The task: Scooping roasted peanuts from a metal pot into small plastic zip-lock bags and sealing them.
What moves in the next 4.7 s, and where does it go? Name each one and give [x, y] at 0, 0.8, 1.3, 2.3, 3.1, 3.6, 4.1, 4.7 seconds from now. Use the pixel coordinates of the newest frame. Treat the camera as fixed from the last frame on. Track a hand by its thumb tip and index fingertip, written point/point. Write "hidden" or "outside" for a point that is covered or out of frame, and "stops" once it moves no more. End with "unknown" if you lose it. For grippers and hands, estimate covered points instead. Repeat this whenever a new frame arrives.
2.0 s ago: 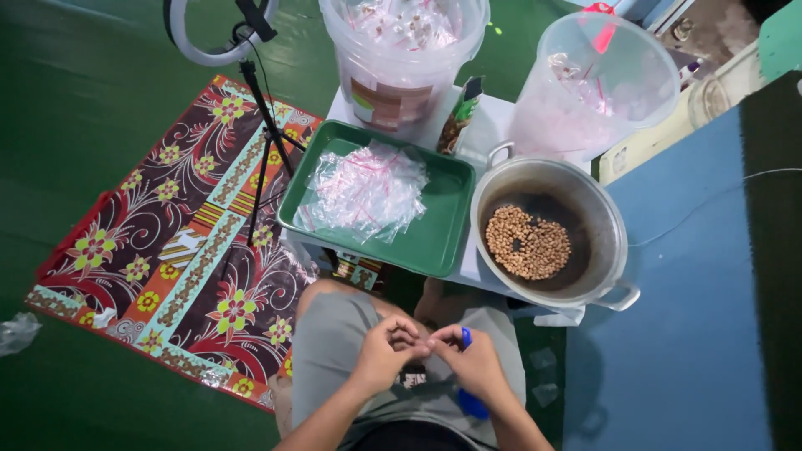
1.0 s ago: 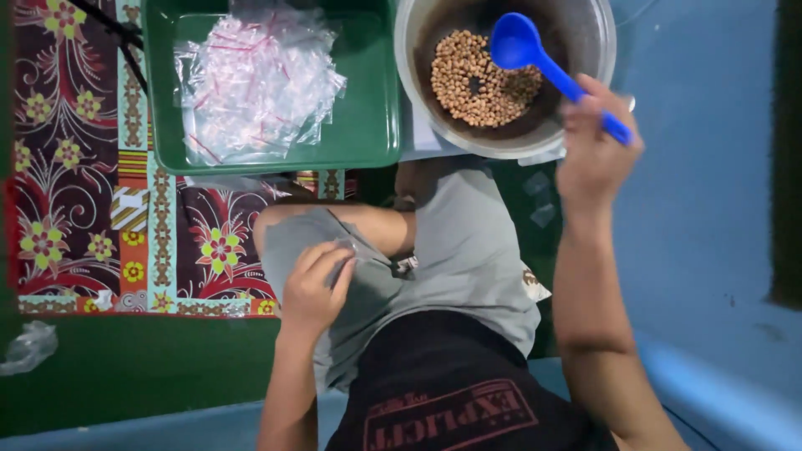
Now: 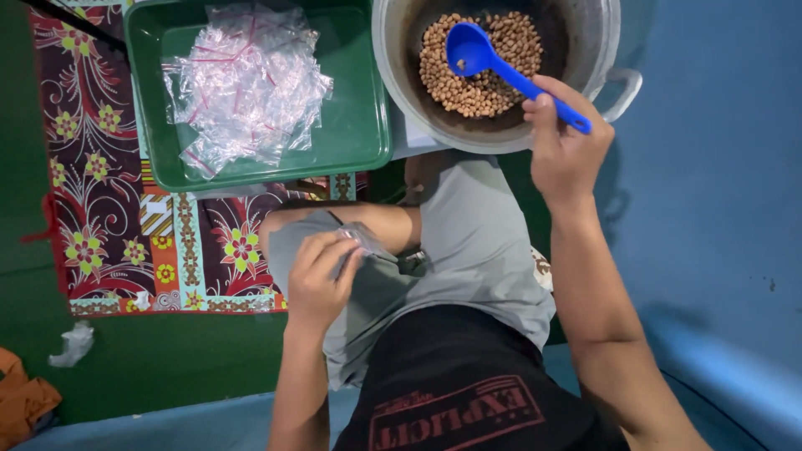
blue plastic scoop: [508, 74] [339, 142] [477, 219] [447, 245] [459, 229] [467, 218] [520, 201] [518, 200]
small clear zip-lock bag: [358, 241] [304, 141] [327, 178] [366, 257] hidden hidden hidden hidden
left hand: [358, 252]/[354, 240] [308, 135]/[287, 135] [322, 198]/[311, 196] [354, 270]/[358, 257] [345, 228]/[332, 219] [337, 222]/[324, 213] [278, 131]/[261, 115] [266, 129]/[261, 128]
right hand: [541, 99]/[542, 83] [388, 192]/[380, 175] [472, 234]/[450, 225] [399, 263]/[394, 257] unknown

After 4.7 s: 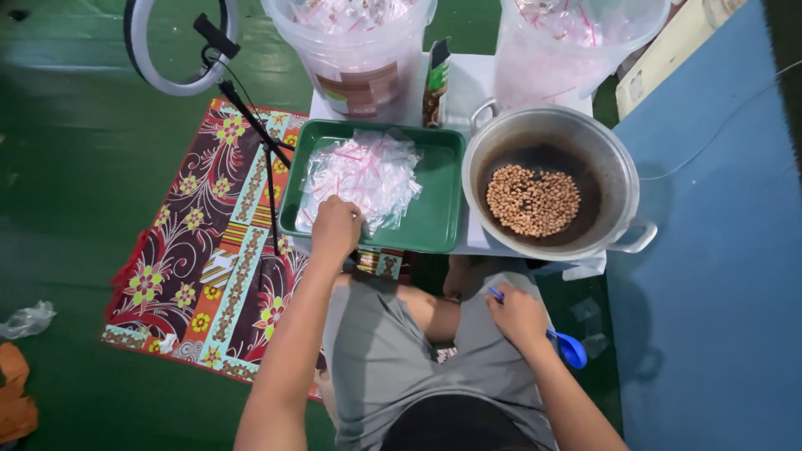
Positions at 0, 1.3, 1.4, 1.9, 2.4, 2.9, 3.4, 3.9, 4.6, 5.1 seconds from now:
blue plastic scoop: [549, 331] [463, 347] [461, 346] [485, 324] [487, 320] [470, 334] [495, 323] [560, 226] [534, 215] [519, 220]
small clear zip-lock bag: [355, 215] [406, 311] [406, 307] [416, 308] [425, 310] [425, 319] [428, 316] [397, 313] [409, 322] [393, 253]
left hand: [362, 220]/[358, 219] [384, 295]/[392, 303] [385, 290]/[395, 297] [410, 303]/[403, 272] [416, 312]/[414, 307] [425, 318]/[421, 316] [418, 331]/[416, 323] [397, 324]/[399, 315] [404, 323]/[402, 320] [390, 257]/[383, 252]
right hand: [490, 300]/[499, 301] [418, 334]/[420, 314] [420, 325]/[425, 320] [433, 313]/[432, 306] [431, 308]/[439, 295] [428, 317]/[432, 313] [439, 318]/[445, 317] [623, 247]/[596, 236] [550, 229]/[548, 222] [562, 239]/[549, 228]

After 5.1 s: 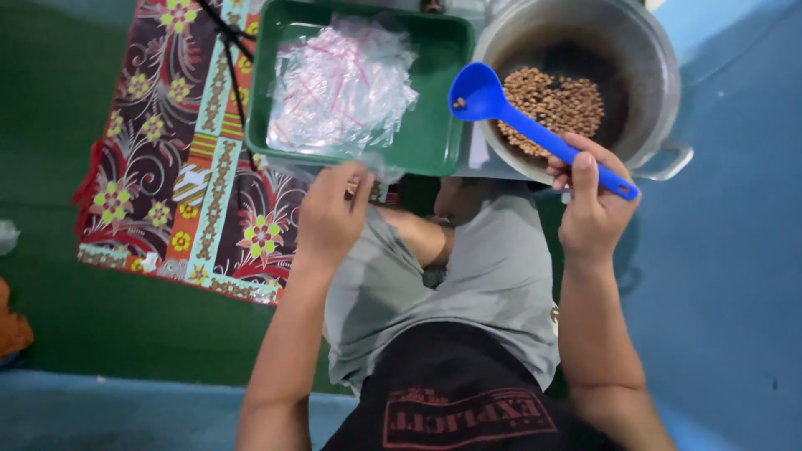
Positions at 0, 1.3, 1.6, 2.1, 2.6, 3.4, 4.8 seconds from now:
blue plastic scoop: [531, 129] [474, 247] [482, 249] [494, 228] [554, 49] [518, 289] [455, 260]
small clear zip-lock bag: [376, 173] [410, 244] [413, 244] [463, 183] hidden hidden hidden
left hand: [373, 178]/[364, 172] [406, 248]/[409, 234] [411, 247]/[407, 239] [401, 237]/[387, 205] [379, 261]/[379, 244] [310, 111]/[311, 81] [401, 265]/[411, 249]
right hand: [584, 152]/[567, 138] [423, 247]/[419, 236] [420, 247]/[420, 242] [495, 169]/[501, 178] outside [452, 276]/[460, 262] [418, 273]/[419, 257]

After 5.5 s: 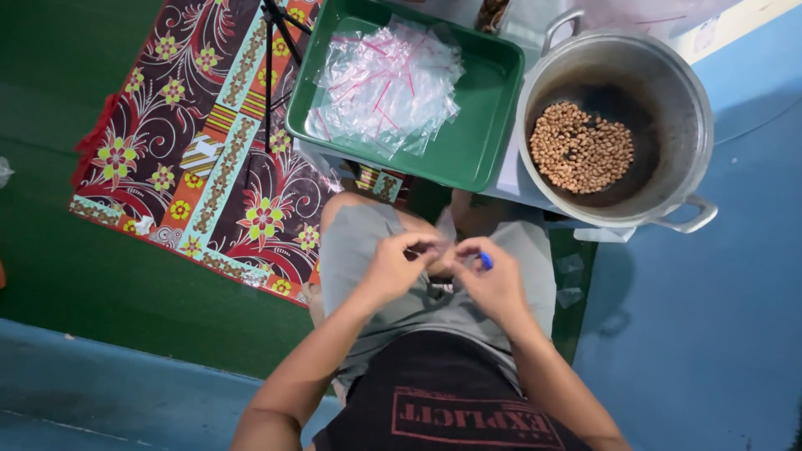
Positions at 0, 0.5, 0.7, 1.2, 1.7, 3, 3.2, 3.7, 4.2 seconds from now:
blue plastic scoop: [486, 263] [487, 265] [516, 291] [595, 237] [609, 181] [610, 192] [612, 194] [564, 172] [506, 171]
small clear zip-lock bag: [445, 254] [447, 264] [450, 263] [436, 262] [440, 258] [440, 258] [436, 246] [445, 164] [438, 151]
left hand: [438, 256]/[438, 239] [441, 265]/[438, 258] [443, 284]/[437, 278] [431, 265]/[436, 255] [437, 262]/[439, 257] [439, 261]/[439, 257] [437, 255]/[438, 248] [448, 156]/[442, 152] [448, 154]/[432, 150]
right hand: [444, 265]/[460, 253] [454, 264]/[458, 261] [458, 272]/[467, 274] [698, 248]/[647, 224] [621, 207]/[617, 195] [645, 212]/[629, 205] [656, 217]/[638, 209] [621, 212]/[602, 192] [525, 247]/[521, 218]

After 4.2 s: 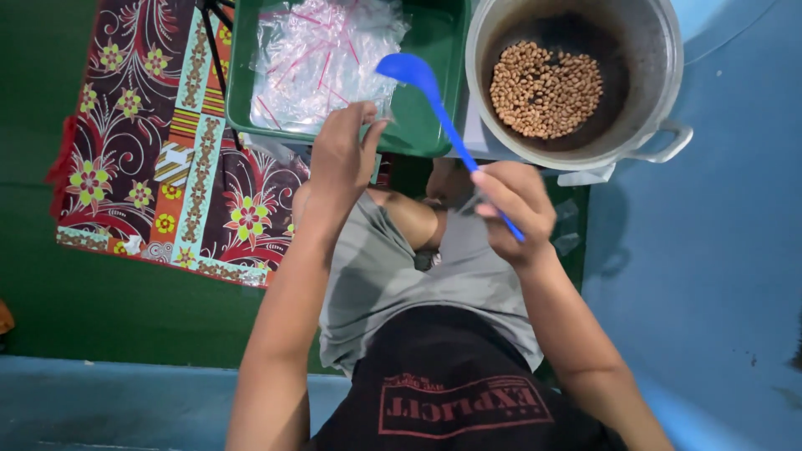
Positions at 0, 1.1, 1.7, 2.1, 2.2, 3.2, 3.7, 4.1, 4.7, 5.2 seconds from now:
blue plastic scoop: [447, 129] [486, 228] outside [489, 155] [495, 188] [547, 217] [547, 220] [533, 239] [487, 245] [480, 243]
small clear zip-lock bag: [380, 119] [421, 225] outside hidden hidden hidden hidden hidden hidden hidden
small clear zip-lock bag: hidden hidden hidden hidden hidden hidden [344, 72] [410, 162] [435, 233] [430, 230]
left hand: [390, 120]/[373, 118] [418, 231]/[417, 227] [376, 224]/[367, 200] [372, 211]/[364, 197] [372, 211]/[364, 197] [361, 80]/[358, 81] [346, 63]/[348, 70] [403, 152]/[407, 155] [425, 219]/[428, 213] [419, 221]/[424, 215]
right hand: [479, 208]/[473, 178] [427, 227]/[426, 225] outside [388, 157]/[392, 120] [405, 197]/[409, 173] [483, 194]/[490, 188] [481, 200]/[487, 193] [471, 224]/[478, 183] [451, 217]/[451, 215] [440, 215]/[436, 213]

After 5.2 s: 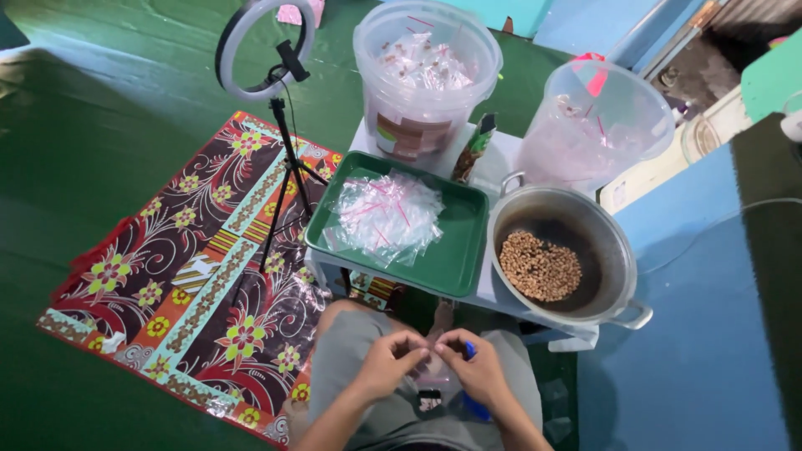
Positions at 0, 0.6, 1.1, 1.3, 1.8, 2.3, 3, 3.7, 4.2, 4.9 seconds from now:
blue plastic scoop: [474, 385] [466, 363] [474, 378] [464, 362] [498, 366] [490, 374] [492, 387] [566, 303] [552, 285] [532, 282]
small clear zip-lock bag: [431, 366] [427, 356] [431, 332] [437, 346] [435, 358] [429, 367] [429, 363] [406, 356] [408, 359] [424, 271]
left hand: [423, 355]/[427, 351] [416, 346]/[419, 343] [409, 333]/[403, 305] [431, 355]/[438, 323] [428, 366]/[432, 363] [428, 362]/[421, 360] [421, 368]/[424, 364] [402, 362]/[402, 356] [408, 369]/[408, 362] [426, 270]/[425, 267]
right hand: [441, 353]/[437, 351] [434, 363]/[433, 349] [450, 342]/[445, 333] [442, 359]/[437, 351] [443, 365]/[443, 350] [432, 360]/[438, 354] [434, 369]/[443, 373] [639, 332]/[606, 320] [569, 302]/[561, 294] [583, 311]/[564, 297]

